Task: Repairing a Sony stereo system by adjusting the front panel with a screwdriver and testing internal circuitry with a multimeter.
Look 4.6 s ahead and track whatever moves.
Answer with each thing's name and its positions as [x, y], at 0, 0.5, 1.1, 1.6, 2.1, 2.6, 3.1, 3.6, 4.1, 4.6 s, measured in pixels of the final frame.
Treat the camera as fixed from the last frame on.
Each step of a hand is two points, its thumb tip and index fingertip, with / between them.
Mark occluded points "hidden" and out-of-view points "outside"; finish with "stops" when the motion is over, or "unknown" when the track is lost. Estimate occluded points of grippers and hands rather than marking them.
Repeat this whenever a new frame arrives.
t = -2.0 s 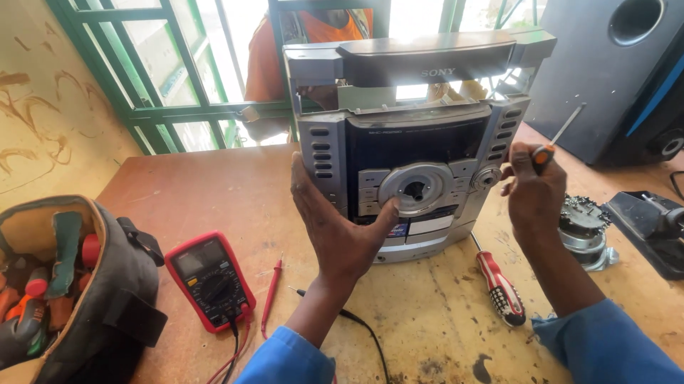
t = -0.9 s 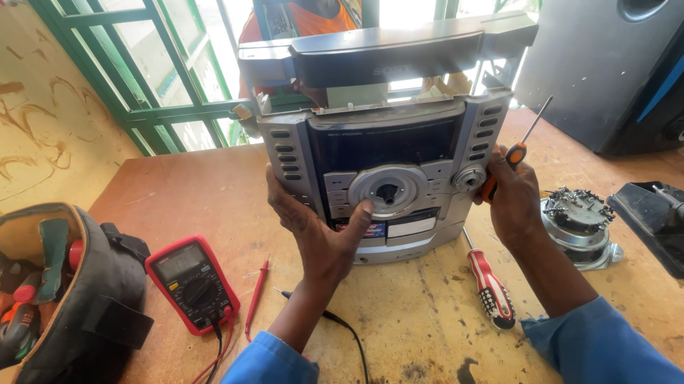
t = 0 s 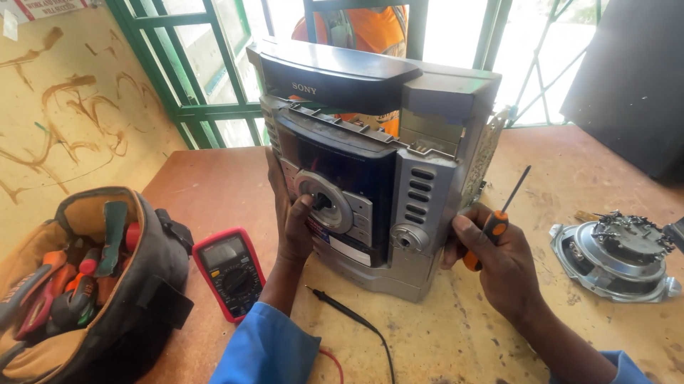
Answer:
Sony stereo unit: [369, 169] [387, 172] [386, 180] [383, 178] [376, 177] [378, 170] [384, 166] [383, 167] [386, 171] [388, 170]
orange and black screwdriver: [498, 221] [567, 186] [525, 170] [525, 169] [524, 182] [534, 200] [534, 208] [546, 214] [537, 216] [536, 217]
left hand: [311, 197]/[266, 143] [308, 203]/[272, 161] [310, 202]/[295, 189] [338, 236]/[300, 228] [277, 191]/[309, 179] [280, 171]/[309, 167] [284, 164]/[316, 159] [276, 168]/[309, 162] [280, 173]/[320, 167] [278, 173]/[320, 161]
right hand: [461, 218]/[446, 234] [534, 175]/[515, 183] [499, 171]/[490, 177] [492, 168]/[489, 195] [499, 198]/[477, 207] [513, 218]/[491, 226] [518, 224]/[498, 233] [522, 223]/[504, 234] [512, 217]/[496, 240] [514, 215]/[497, 241]

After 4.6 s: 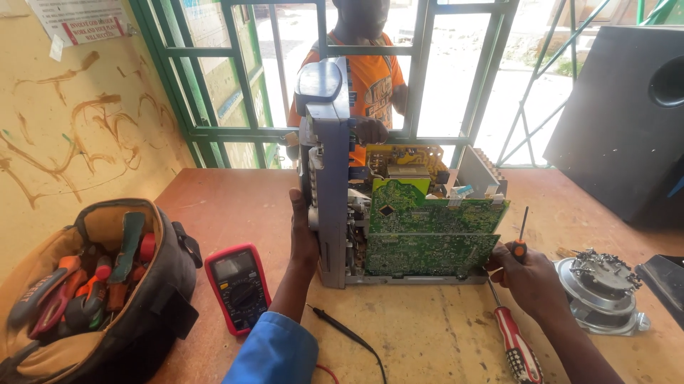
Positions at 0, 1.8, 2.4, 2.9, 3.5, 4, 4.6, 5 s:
orange and black screwdriver: [519, 246] [526, 310] [486, 316] [446, 322] [130, 212] [140, 250] stops
red and white screwdriver: [509, 329] [513, 335] [462, 336] [414, 336] [107, 214] [131, 262] stops
black multimeter probe: [340, 326] [340, 326] [340, 326] [340, 326] [340, 326] [340, 326] [391, 293] [453, 276]
left hand: [291, 194]/[328, 186] [289, 231]/[291, 223] [304, 230]/[303, 215] [281, 236]/[286, 229] [97, 205]/[103, 211] [107, 251]/[93, 245] [304, 300]/[314, 285] [333, 313]/[341, 298]
right hand: [501, 245]/[485, 268] [498, 311]/[530, 331] unknown

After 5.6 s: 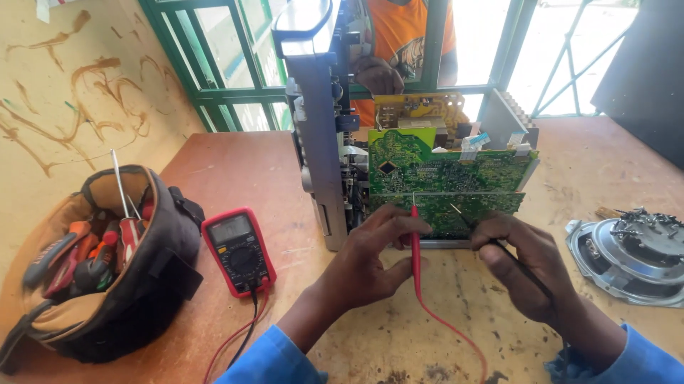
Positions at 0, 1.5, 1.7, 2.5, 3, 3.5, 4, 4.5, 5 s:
red multimeter probe: [416, 251] [385, 244] stops
black multimeter probe: [500, 249] [458, 238] stops
left hand: [421, 261]/[429, 234] [405, 234]/[404, 224] stops
right hand: [484, 250]/[473, 245] [444, 234]/[439, 214] [445, 234]/[440, 213] [443, 236]/[440, 212] [434, 230]/[433, 209] stops

